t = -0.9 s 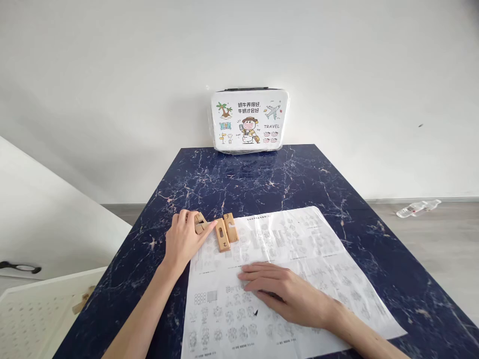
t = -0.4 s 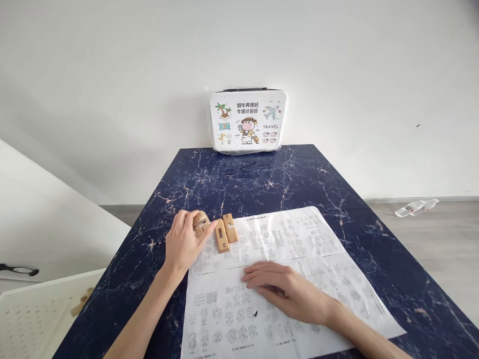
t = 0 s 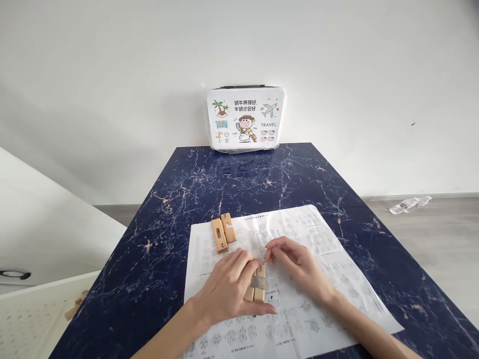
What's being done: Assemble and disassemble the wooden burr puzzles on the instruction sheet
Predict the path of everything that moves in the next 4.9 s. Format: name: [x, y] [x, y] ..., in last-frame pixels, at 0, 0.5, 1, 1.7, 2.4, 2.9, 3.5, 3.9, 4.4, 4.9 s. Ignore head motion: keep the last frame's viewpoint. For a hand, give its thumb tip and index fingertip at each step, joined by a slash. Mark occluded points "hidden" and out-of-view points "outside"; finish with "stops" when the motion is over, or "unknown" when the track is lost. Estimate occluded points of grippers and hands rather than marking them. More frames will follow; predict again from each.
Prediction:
notched wooden puzzle piece marked 1: hidden hidden [240, 277] [246, 252] [243, 247] [251, 248] [257, 252] [256, 251] [254, 246] [258, 246]
notched wooden puzzle piece marked 5: [260, 283] [260, 284] [261, 284] [275, 253] [268, 254] [259, 254] [255, 253] stops
left hand: [282, 323]/[263, 267] [272, 318]/[265, 260] [254, 312]/[246, 265] [250, 254]/[258, 240] [245, 254]/[252, 235] [252, 261]/[258, 235] [257, 265]/[257, 233] [254, 261]/[258, 234] [252, 261]/[254, 234] [253, 259]/[256, 240]
right hand: [273, 247]/[267, 252] [264, 279]/[259, 258] [264, 280]/[258, 270] [279, 246]/[275, 246] [274, 259]/[271, 250] [268, 264]/[265, 257] [272, 264]/[259, 263] [271, 266]/[257, 264] [265, 266]/[258, 254] [264, 270]/[261, 265]

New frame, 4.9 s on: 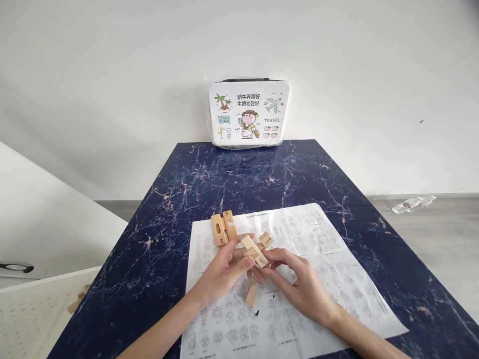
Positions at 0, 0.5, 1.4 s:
notched wooden puzzle piece marked 1: [260, 244] [258, 244] [251, 246]
notched wooden puzzle piece: [254, 288] [254, 288] [270, 248]
left hand: [255, 258]/[259, 238] [246, 247]/[252, 253] [253, 250]/[254, 243]
right hand: [266, 269]/[264, 264] [266, 270]/[261, 260] [279, 249]/[271, 243]

